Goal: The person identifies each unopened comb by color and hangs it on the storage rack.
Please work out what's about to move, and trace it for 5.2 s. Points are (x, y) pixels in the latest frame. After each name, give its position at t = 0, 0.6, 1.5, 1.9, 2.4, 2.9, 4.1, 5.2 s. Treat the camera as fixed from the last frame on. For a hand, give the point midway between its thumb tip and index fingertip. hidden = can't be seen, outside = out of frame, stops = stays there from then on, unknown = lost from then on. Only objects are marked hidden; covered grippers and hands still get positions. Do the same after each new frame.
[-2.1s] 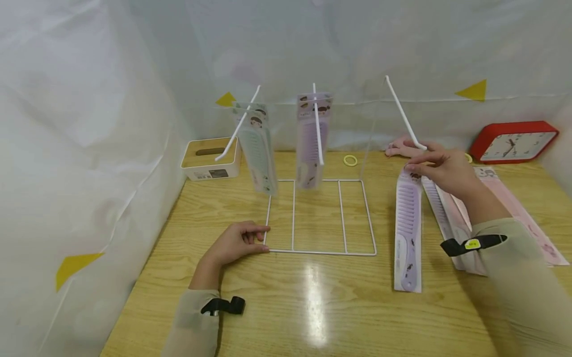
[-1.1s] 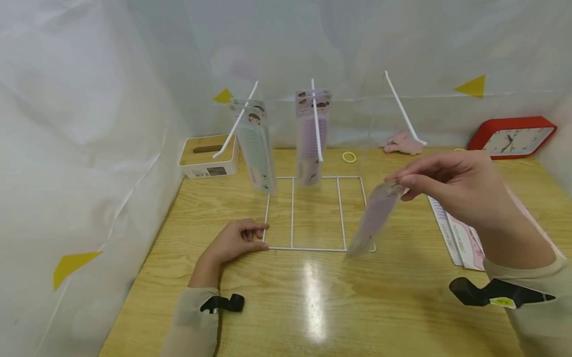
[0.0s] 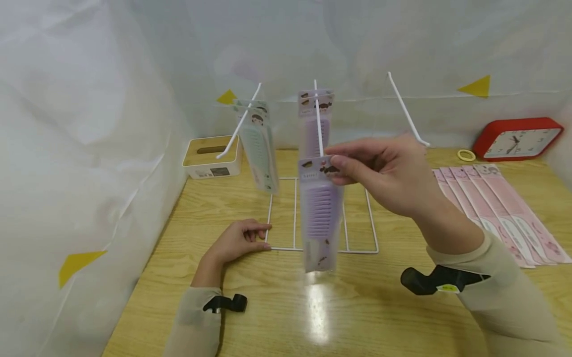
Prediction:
packaged purple comb: (320, 212) (319, 193) (314, 144) stops
packaged purple comb: (446, 216) (446, 216) (446, 216) (446, 216) (446, 216) (446, 216) (440, 216) (392, 216)
right hand: (334, 162) (331, 144) (333, 103) (354, 131) (395, 163) (422, 172) (422, 158) (403, 179)

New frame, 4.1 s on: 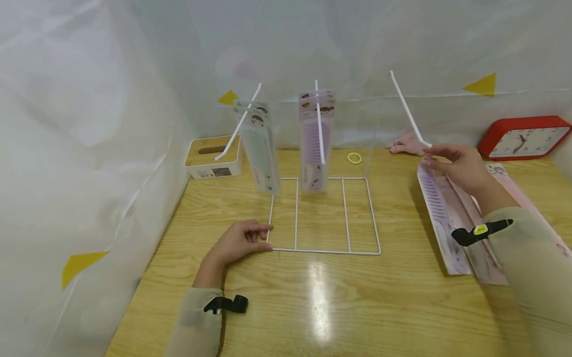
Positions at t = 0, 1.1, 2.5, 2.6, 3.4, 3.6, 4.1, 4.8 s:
packaged purple comb: (442, 218) (390, 221) (318, 207) (319, 194) (315, 144) stops
right hand: (425, 158) (404, 180) (330, 158) (329, 150) (331, 109) (334, 111) (361, 150) (418, 181)

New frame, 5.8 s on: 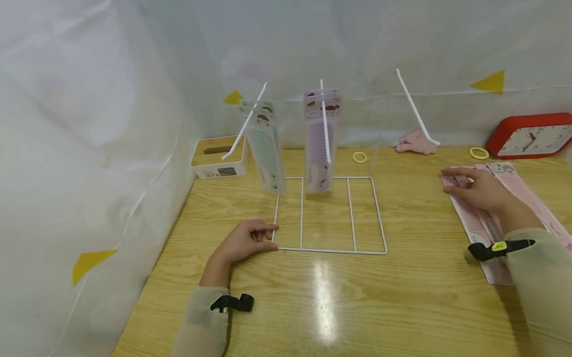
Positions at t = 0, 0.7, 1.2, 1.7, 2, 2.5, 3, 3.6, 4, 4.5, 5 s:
packaged pink comb: (484, 213) (484, 213) (468, 206) (467, 207) (466, 207) (470, 202) (448, 189) (421, 190) (413, 189) (391, 143) (389, 124)
packaged pink comb: (474, 225) (470, 229) (458, 231) stops
right hand: (444, 180) (431, 184) (445, 175) unknown

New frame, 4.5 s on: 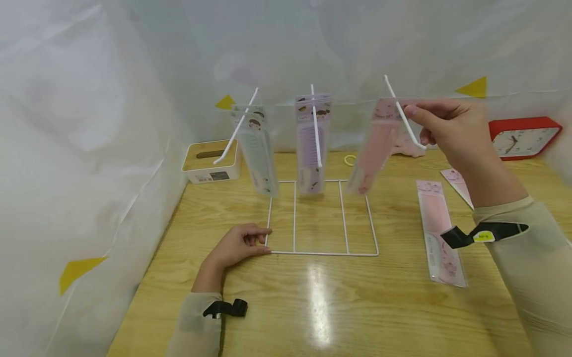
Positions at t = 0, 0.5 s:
packaged pink comb: (375, 147) (375, 129)
right hand: (411, 111) (406, 99)

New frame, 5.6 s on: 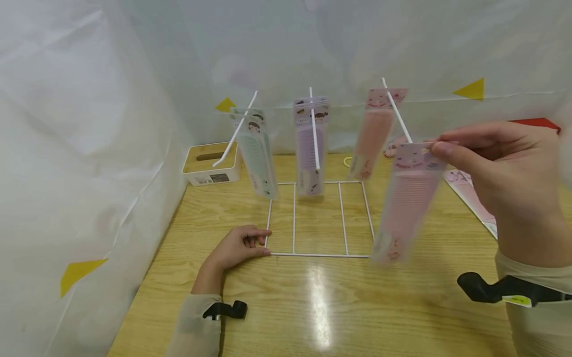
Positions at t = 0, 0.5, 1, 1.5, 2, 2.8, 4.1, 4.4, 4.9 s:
packaged pink comb: (408, 203) (394, 179) (373, 149) (372, 143) (374, 139) stops
packaged pink comb: (475, 203) (475, 203) (475, 203) (475, 203) (475, 203) hidden (472, 216) stops
right hand: (444, 146) (423, 132) (408, 108) (401, 97) (408, 99) (425, 176) (445, 182) (443, 183) (439, 187)

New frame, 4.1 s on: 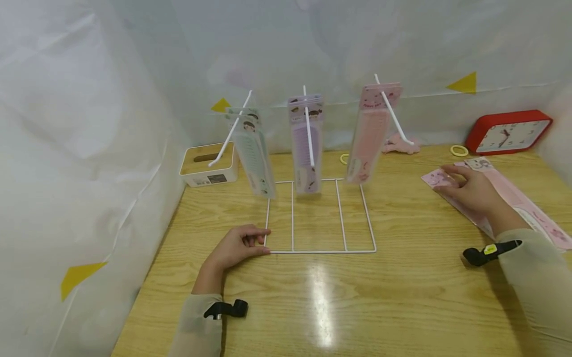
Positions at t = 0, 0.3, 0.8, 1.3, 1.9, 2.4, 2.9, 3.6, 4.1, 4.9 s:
packaged pink comb: (467, 209) (467, 208) (465, 207) (461, 198) (449, 202) (422, 187) (402, 187) (378, 158) (370, 147) (373, 144)
right hand: (441, 177) (439, 178) (435, 182) (440, 168) (455, 149) (468, 148) (437, 145) (411, 118) (403, 105) (422, 122)

